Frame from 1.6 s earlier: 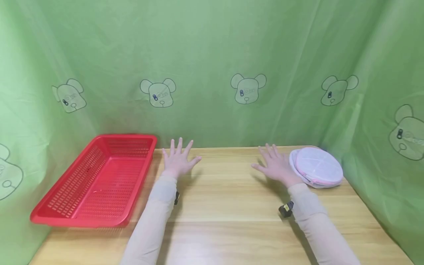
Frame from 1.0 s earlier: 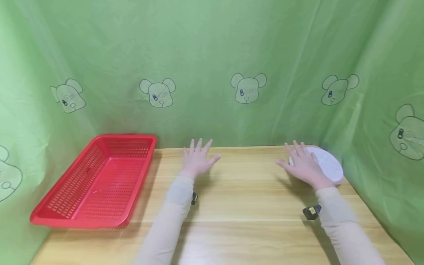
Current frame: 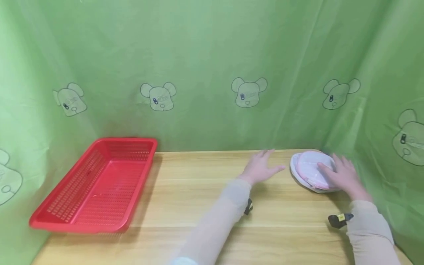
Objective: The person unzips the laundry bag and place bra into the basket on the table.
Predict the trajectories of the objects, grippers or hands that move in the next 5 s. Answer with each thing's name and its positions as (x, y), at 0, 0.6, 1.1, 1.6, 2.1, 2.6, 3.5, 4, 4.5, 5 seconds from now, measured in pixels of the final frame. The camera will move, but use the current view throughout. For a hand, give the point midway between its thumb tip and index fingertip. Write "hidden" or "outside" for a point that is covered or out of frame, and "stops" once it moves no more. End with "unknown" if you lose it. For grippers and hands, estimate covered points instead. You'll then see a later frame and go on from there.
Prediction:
round white mesh laundry bag with pink zipper: (315, 171) (316, 170) (314, 171) (308, 173) (297, 176) (285, 178) (261, 180) (247, 181) (235, 183) (229, 184)
left hand: (288, 156) (302, 164) (310, 171) (307, 175) (295, 180) (283, 182) (257, 183) (244, 187) (233, 191) (226, 191)
right hand: (335, 157) (340, 161) (337, 162) (330, 165) (317, 168) (303, 171) (278, 170) (264, 171) (251, 173) (246, 172)

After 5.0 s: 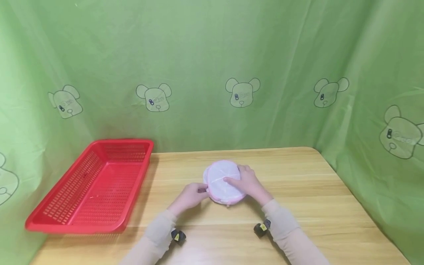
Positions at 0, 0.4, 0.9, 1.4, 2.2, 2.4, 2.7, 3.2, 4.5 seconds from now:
left hand: (222, 189) (219, 188) (215, 181) (217, 168) (223, 169) (221, 171) (220, 174) (220, 178) (220, 179)
right hand: (241, 170) (241, 167) (251, 166) (252, 173) (254, 188) (254, 185) (254, 180) (253, 176) (251, 198)

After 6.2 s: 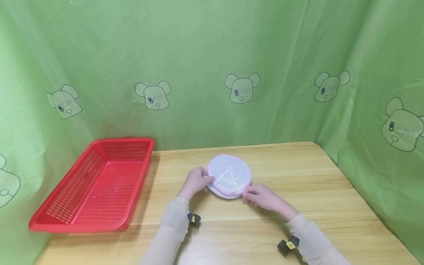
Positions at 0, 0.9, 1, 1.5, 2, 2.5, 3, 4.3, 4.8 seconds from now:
right hand: (253, 196) (252, 198) (252, 198) (253, 198) (255, 197) (257, 196) (259, 194) (263, 185) (263, 188)

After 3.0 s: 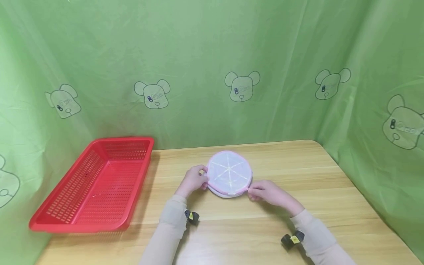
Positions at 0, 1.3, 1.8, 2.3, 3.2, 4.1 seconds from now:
right hand: (259, 192) (263, 184) (263, 187) (261, 190) (252, 196) (248, 198)

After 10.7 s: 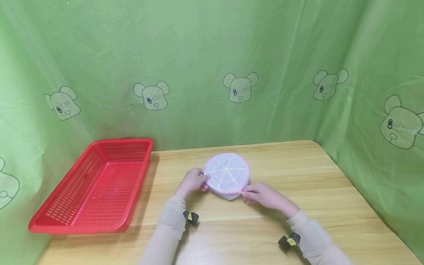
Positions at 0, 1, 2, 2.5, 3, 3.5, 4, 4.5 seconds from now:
right hand: (253, 196) (255, 195) (248, 200) (245, 201) (245, 201) (246, 200) (248, 198) (251, 197)

